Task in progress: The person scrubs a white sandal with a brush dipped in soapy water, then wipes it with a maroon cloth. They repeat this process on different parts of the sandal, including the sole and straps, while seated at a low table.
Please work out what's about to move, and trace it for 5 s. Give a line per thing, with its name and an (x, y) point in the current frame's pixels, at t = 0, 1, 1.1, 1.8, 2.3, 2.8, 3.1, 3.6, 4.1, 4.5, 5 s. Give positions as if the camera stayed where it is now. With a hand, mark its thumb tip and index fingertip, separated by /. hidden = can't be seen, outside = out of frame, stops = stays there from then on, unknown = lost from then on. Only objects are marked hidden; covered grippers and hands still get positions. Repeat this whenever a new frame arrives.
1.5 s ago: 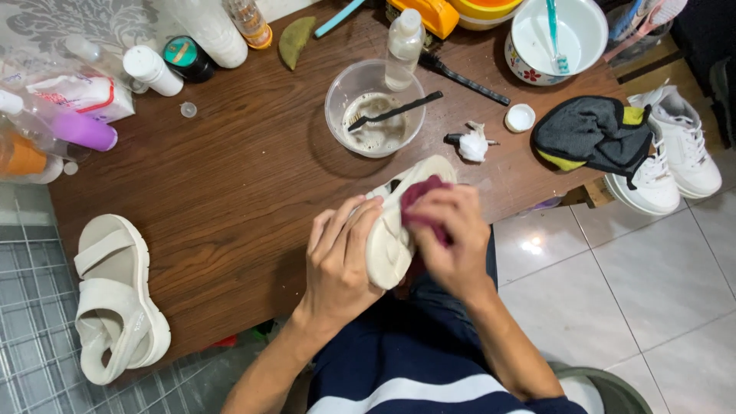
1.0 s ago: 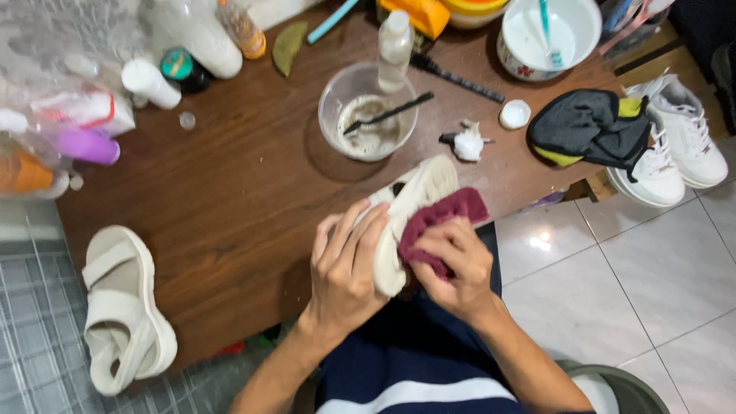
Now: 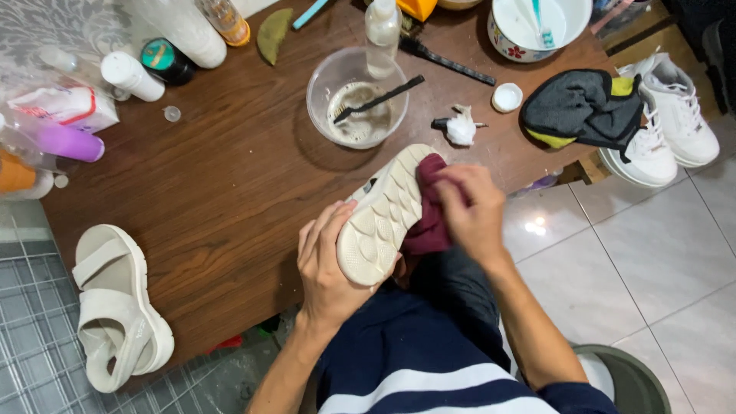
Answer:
white strap sandal: (384, 215) (381, 217) (382, 219) (378, 233) (356, 216) (360, 230) (369, 232) (385, 228) (376, 211) (330, 212) (304, 227)
maroon cloth: (430, 207) (418, 205) (419, 208) (413, 193) (407, 187) (433, 176) (415, 181) (420, 177) (427, 176) (395, 179) (418, 142)
black scrubbing toothbrush: (379, 99) (379, 99) (379, 99) (379, 99) (379, 99) (379, 99) (379, 99) (379, 99) (379, 99) (379, 99) (364, 111)
left hand: (396, 251)/(350, 211) (389, 253)/(356, 204) (386, 253)/(361, 205) (357, 260)/(364, 254) (358, 256)/(329, 208) (341, 274)/(342, 257) (382, 321)/(367, 263) (421, 231)/(363, 156) (388, 243)/(354, 179) (348, 239)/(321, 229) (319, 251)/(291, 254)
right hand: (439, 179)/(436, 175) (427, 200)/(423, 192) (439, 212)/(426, 201) (410, 204)/(396, 187) (410, 172)/(413, 152) (459, 156)/(453, 143) (427, 171)/(421, 155) (427, 176)/(425, 160) (443, 168)/(453, 151) (408, 183)/(418, 155) (375, 106)/(376, 107)

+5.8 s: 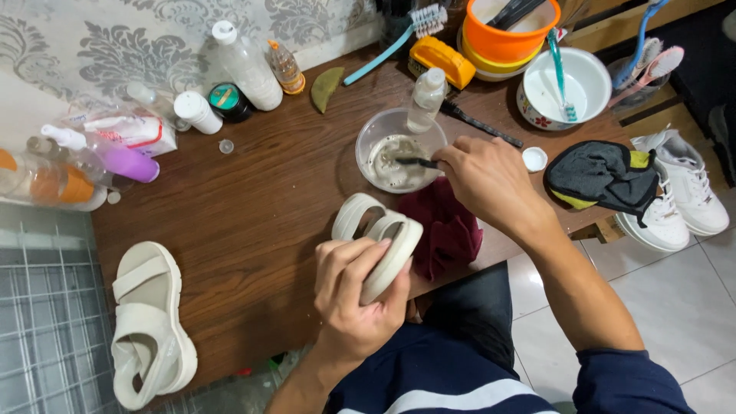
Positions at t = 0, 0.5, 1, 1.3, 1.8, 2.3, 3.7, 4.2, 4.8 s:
white strap sandal: (377, 238) (417, 234) (435, 233) (435, 222) (430, 225) (421, 223) (405, 221) stops
black scrubbing toothbrush: (435, 164) (516, 179) (526, 223) (531, 198) (528, 201) (510, 186) (479, 209) (475, 211) (493, 173)
left hand: (407, 257)/(387, 246) (453, 242)/(455, 222) (474, 245)/(486, 225) (467, 236)/(485, 221) (466, 236)/(478, 221) (465, 224)/(468, 201) (435, 228)/(443, 196) (455, 229)/(444, 199) (447, 222)/(448, 197)
right hand: (443, 163)/(439, 156) (536, 162)/(529, 189) (526, 190)/(549, 200) (536, 164)/(557, 179) (532, 173)/(549, 182) (515, 155)/(530, 162) (473, 182)/(499, 194) (469, 183)/(492, 196) (496, 153)/(514, 165)

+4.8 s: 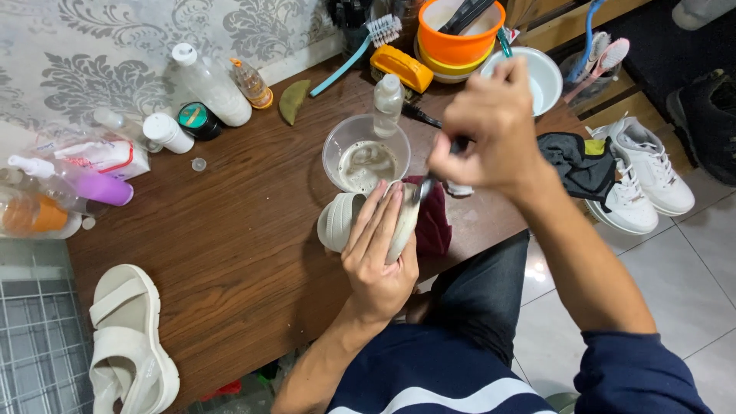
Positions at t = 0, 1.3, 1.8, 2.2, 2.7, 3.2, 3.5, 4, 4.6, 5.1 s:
white strap sandal: (368, 221) (364, 220) (367, 216) (378, 206) (381, 219) (379, 225) stops
black scrubbing toothbrush: (442, 167) (448, 178) (454, 168) (453, 188) (465, 197) (464, 202) (470, 183) (467, 190) (478, 175) (479, 172)
left hand: (405, 217)/(400, 193) (412, 207)/(402, 183) (415, 201)/(410, 177) (426, 196)/(417, 165) (423, 218)/(425, 186) (422, 223)/(425, 192) (423, 227)/(432, 197) (421, 225)/(432, 196) (425, 221)/(432, 197) (419, 225)/(430, 197)
right hand: (442, 148)/(461, 159) (461, 144)/(477, 157) (469, 134)/(489, 146) (459, 157)/(479, 166) (461, 170)/(488, 176) (457, 179)/(483, 185) (466, 157)/(487, 167) (463, 164)/(483, 172) (479, 149)/(503, 158) (479, 150)/(499, 158)

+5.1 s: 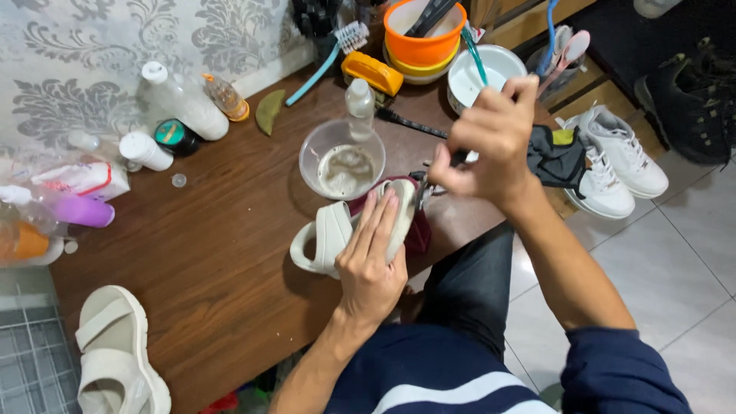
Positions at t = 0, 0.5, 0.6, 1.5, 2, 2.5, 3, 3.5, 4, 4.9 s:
white strap sandal: (354, 232) (352, 232) (350, 232) (348, 233) (349, 242) (350, 250) (352, 250) (347, 242) (347, 230) (340, 221)
black scrubbing toothbrush: (444, 170) (436, 174) (419, 227) (435, 173) (433, 189) (431, 199) (433, 208) (438, 192) (436, 178) (414, 209)
left hand: (393, 227)/(399, 198) (384, 228)/(394, 201) (392, 232)/(396, 199) (389, 228)/(390, 202) (385, 243)/(389, 225) (382, 255)/(393, 238) (386, 257)/(394, 236) (387, 243)/(391, 220) (387, 227)/(394, 200) (361, 231)/(379, 189)
right hand: (442, 149)/(462, 155) (443, 144)/(458, 157) (411, 203)/(432, 210) (443, 146)/(463, 155) (429, 163)/(448, 172) (435, 174)/(451, 184) (434, 183)/(452, 193) (433, 169)/(456, 173) (436, 153)/(460, 160) (415, 184)/(439, 198)

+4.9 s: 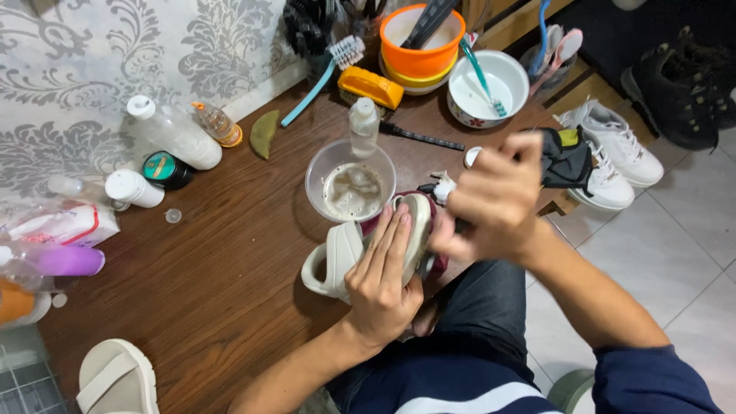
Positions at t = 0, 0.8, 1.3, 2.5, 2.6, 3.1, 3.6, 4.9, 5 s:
white strap sandal: (366, 253) (367, 248) (370, 253) (366, 255) (365, 252) (366, 237) (393, 254) (387, 271) (371, 267)
maroon cloth: (432, 235) (432, 235) (432, 235) (432, 235) (432, 235) (421, 247) (442, 217) (448, 240) (441, 248)
black scrubbing toothbrush: (446, 237) (449, 221) (456, 219) (441, 243) (469, 177) (449, 226) (511, 210) (496, 272) (452, 327)
left hand: (387, 260)/(407, 218) (398, 240)/(409, 210) (413, 244)/(418, 218) (400, 256)/(409, 218) (402, 247)/(405, 219) (397, 242)/(376, 206) (427, 260)/(427, 222) (410, 279)/(426, 231) (405, 299)/(422, 272)
right hand: (447, 210)/(471, 222) (451, 193)/(472, 204) (456, 190)/(482, 202) (444, 218)/(467, 229) (483, 148)/(494, 170) (430, 233)/(428, 219) (474, 221)/(463, 211) (463, 262)/(456, 245) (421, 290)/(447, 312)

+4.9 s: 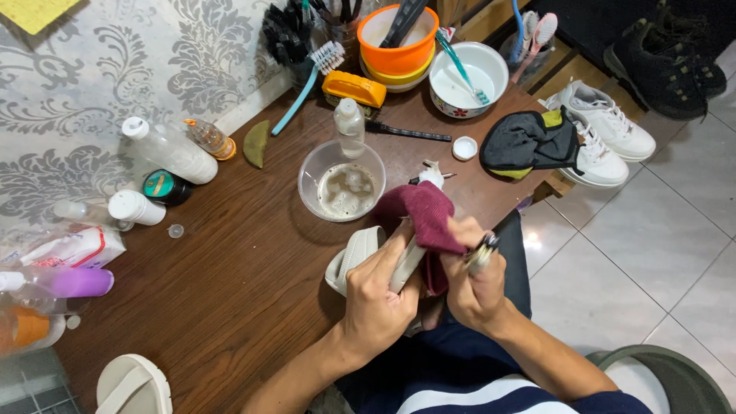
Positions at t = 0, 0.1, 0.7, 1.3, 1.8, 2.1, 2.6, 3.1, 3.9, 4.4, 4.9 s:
white strap sandal: (379, 262) (365, 260) (347, 264) (350, 270) (361, 277) (356, 277) (358, 273) (360, 273) (363, 269) stops
maroon cloth: (428, 223) (427, 234) (473, 254) (413, 251) stops
black scrubbing toothbrush: (483, 253) (448, 312) (575, 240) (432, 230) (388, 181) (373, 178) (377, 190) (391, 180) (446, 202) stops
left hand: (403, 269)/(412, 220) (401, 289)/(414, 261) (345, 264)/(328, 227) (394, 254)/(389, 218) (412, 265)/(408, 236) (411, 258)/(403, 237) (408, 257)/(399, 228) (412, 256)/(387, 226) (413, 255)/(391, 226) (418, 263)/(393, 228) (416, 257)/(395, 230)
right hand: (451, 247)/(443, 231) (415, 279)/(442, 298) (545, 257)/(539, 231) (418, 235)/(421, 231) (391, 190)/(378, 174) (374, 178)/(373, 175) (382, 199)/(379, 194) (399, 186)/(397, 179) (435, 190)/(462, 199) (441, 185)/(458, 195) (435, 189)/(451, 193)

